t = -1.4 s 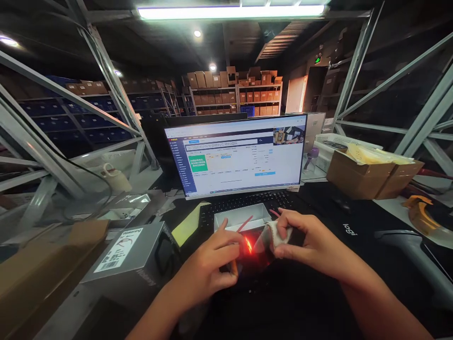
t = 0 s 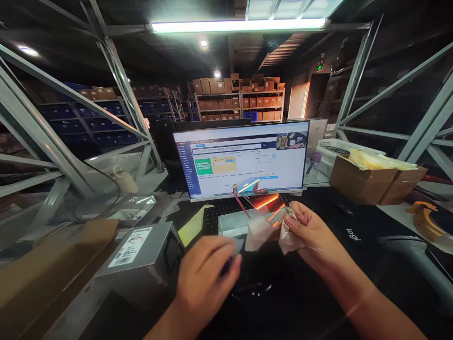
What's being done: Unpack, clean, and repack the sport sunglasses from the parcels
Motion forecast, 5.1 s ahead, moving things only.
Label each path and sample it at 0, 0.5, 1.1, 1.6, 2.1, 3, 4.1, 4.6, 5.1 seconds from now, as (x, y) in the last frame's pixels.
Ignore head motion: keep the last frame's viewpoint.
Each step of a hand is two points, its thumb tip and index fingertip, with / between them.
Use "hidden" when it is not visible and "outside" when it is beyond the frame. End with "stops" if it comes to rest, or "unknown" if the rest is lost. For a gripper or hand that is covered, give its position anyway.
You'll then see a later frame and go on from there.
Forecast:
red sport sunglasses: (262, 212) (252, 218) (253, 228) (246, 216) (258, 226) (260, 235) (271, 240) (266, 232) (252, 227)
light grey cleaning cloth: (289, 234) (268, 245) (264, 262) (277, 266) (268, 255) (257, 245) (264, 245) (258, 244) (259, 238)
left hand: (232, 253)/(238, 249) (265, 266)/(268, 244) (243, 265)/(255, 270) (230, 242)/(242, 256) (240, 249)/(253, 260) (248, 261)/(255, 284) (257, 260)/(262, 286) (246, 255)/(252, 277) (232, 258)/(232, 286)
right hand: (287, 216)/(303, 224) (260, 252)/(287, 253) (260, 257)/(289, 255) (282, 255)/(308, 260) (265, 250)/(282, 246) (248, 257)/(249, 243) (258, 231)/(262, 236) (250, 231)/(255, 234) (264, 243)/(260, 226)

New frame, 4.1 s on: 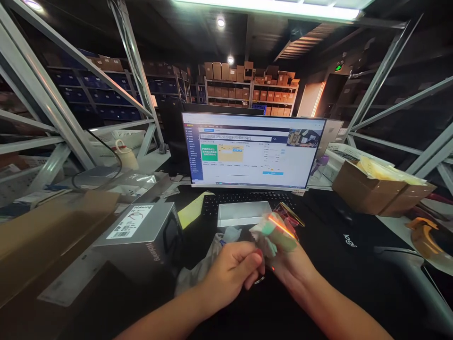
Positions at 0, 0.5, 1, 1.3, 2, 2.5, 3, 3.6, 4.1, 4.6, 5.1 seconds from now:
red sport sunglasses: (276, 234) (271, 226) (259, 218) (257, 219) (265, 226) (236, 202) (252, 210) (268, 231) (243, 208) (248, 211) (270, 227)
light grey cleaning cloth: (269, 238) (262, 236) (263, 231) (255, 232) (256, 238) (246, 259) (254, 231) (258, 245) (259, 284) (275, 242) (265, 244)
left hand: (262, 252)/(261, 278) (251, 246)/(251, 268) (239, 247)/(232, 275) (238, 244)/(234, 272) (254, 241)/(253, 270) (226, 219)/(228, 242) (234, 228)/(235, 254) (247, 237)/(244, 267) (230, 226)/(229, 252) (230, 227)/(229, 255) (251, 240)/(247, 268)
right hand: (265, 223)/(266, 229) (256, 223)/(259, 226) (269, 236)/(266, 219) (262, 241)/(256, 216) (254, 242)/(250, 234) (243, 264)/(241, 288) (264, 221)/(257, 221) (256, 248)/(256, 237) (255, 298)/(258, 281) (269, 239)/(269, 233) (261, 242)/(260, 234)

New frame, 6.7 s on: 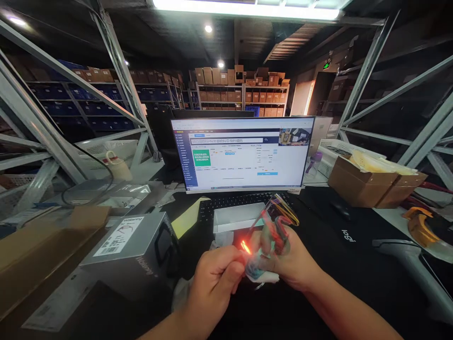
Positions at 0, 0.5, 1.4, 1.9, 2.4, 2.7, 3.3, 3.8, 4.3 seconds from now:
red sport sunglasses: (263, 236) (248, 228) (265, 236) (275, 231) (283, 237) (280, 195) (301, 232) (379, 269) (381, 283)
light grey cleaning cloth: (262, 268) (275, 268) (303, 239) stops
small blue-labelled spray bottle: hidden hidden hidden hidden hidden outside outside outside (414, 278)
left hand: (241, 261)/(234, 289) (231, 241)/(226, 269) (221, 248)/(227, 267) (251, 251)/(236, 199) (265, 236)/(264, 218) (263, 203)/(256, 196) (300, 232)/(303, 227) (369, 271)/(389, 280) (370, 277)/(395, 297)
right hand: (255, 272)/(269, 256) (268, 278)/(272, 270) (286, 223)/(288, 236) (308, 221)/(295, 222) (307, 220)/(297, 218) (343, 191)/(339, 181) outside outside (406, 296)/(384, 253)

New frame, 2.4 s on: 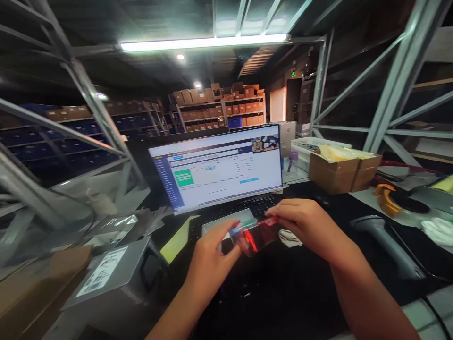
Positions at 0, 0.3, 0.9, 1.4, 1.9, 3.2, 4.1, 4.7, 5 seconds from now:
red sport sunglasses: (255, 236) (247, 200) (276, 229) (344, 246) (348, 257) (327, 237) (332, 228) (357, 248) (360, 246)
small blue-labelled spray bottle: hidden outside outside outside (366, 245) outside outside outside outside
crumpled white tissue: (439, 233) (439, 233) (439, 233) (439, 233) (439, 233) (439, 233) (440, 218) (344, 246) (348, 251)
left hand: (240, 239)/(239, 223) (237, 210)/(232, 205) (275, 229)/(277, 223) (337, 250)/(352, 253) (340, 254)/(359, 267) (322, 233)/(320, 227) (322, 234)/(315, 222) (337, 248)/(341, 231) (336, 253)/(339, 233)
right hand: (271, 216)/(263, 217) (290, 186)/(286, 179) outside outside (369, 264)/(347, 230) outside (430, 213)/(436, 210) (363, 248)/(339, 230) (371, 260)/(354, 240)

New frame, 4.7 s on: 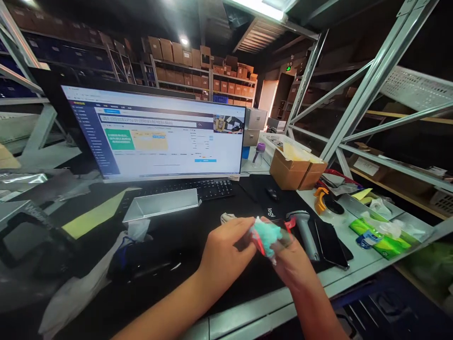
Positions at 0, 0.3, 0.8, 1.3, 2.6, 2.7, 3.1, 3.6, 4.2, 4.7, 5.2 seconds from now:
red sport sunglasses: (268, 238) (269, 237) (262, 230) (262, 229) (266, 235) (266, 233) (273, 239) (264, 232) (262, 233) (258, 238) (254, 242)
crumpled white tissue: (266, 236) (267, 240) (261, 239) (263, 242) (265, 248) (268, 245) (291, 251) (323, 259) (279, 223) (275, 227) (278, 240)
left hand: (253, 237)/(260, 222) (250, 242)/(258, 223) (246, 234)/(253, 219) (246, 231)/(251, 218) (247, 238)/(252, 222) (247, 237)/(252, 222) (252, 240)/(257, 225) (242, 234)/(251, 219) (245, 234)/(252, 220) (245, 236)/(253, 225) (243, 235)/(256, 231)
right hand: (271, 239)/(261, 221) (271, 249)/(269, 231) (259, 230)/(264, 224) (264, 232)/(267, 228) (269, 235)/(273, 233) (269, 232)/(273, 230) (286, 240)/(292, 230) (312, 261)/(323, 259) (279, 240)/(269, 233) (276, 240)/(264, 233) (272, 246)/(272, 237)

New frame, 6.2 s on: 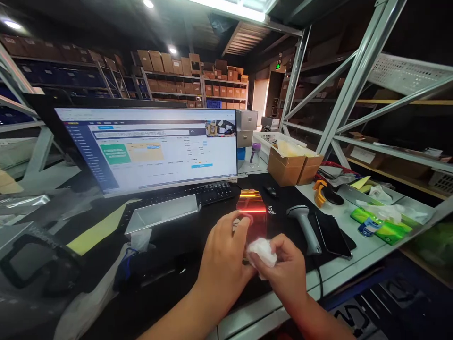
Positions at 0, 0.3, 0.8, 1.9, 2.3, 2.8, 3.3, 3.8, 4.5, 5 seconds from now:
red sport sunglasses: (253, 217) (263, 231) (261, 214) (260, 227) (257, 224) (257, 222) (255, 223) (253, 221) (241, 223) (237, 232)
crumpled white tissue: (262, 253) (281, 227) (258, 251) (279, 223) (271, 230) (272, 228) (271, 226) (267, 232) (276, 224) (279, 224)
left hand: (246, 249)/(250, 220) (236, 252)/(262, 233) (242, 244)/(259, 222) (254, 240)/(252, 239) (251, 240)/(250, 239) (250, 239)/(251, 240) (252, 238)/(251, 236) (247, 236)/(251, 230) (241, 229)/(240, 229) (234, 213)/(243, 226)
right hand: (250, 253)/(270, 259) (273, 219)/(284, 222) (247, 245)/(267, 256) (274, 211)/(273, 210) (264, 222)/(268, 224) (264, 218)/(269, 223) (265, 215)/(270, 218) (261, 220)/(267, 224) (286, 218)/(274, 214) (290, 216)/(279, 212)

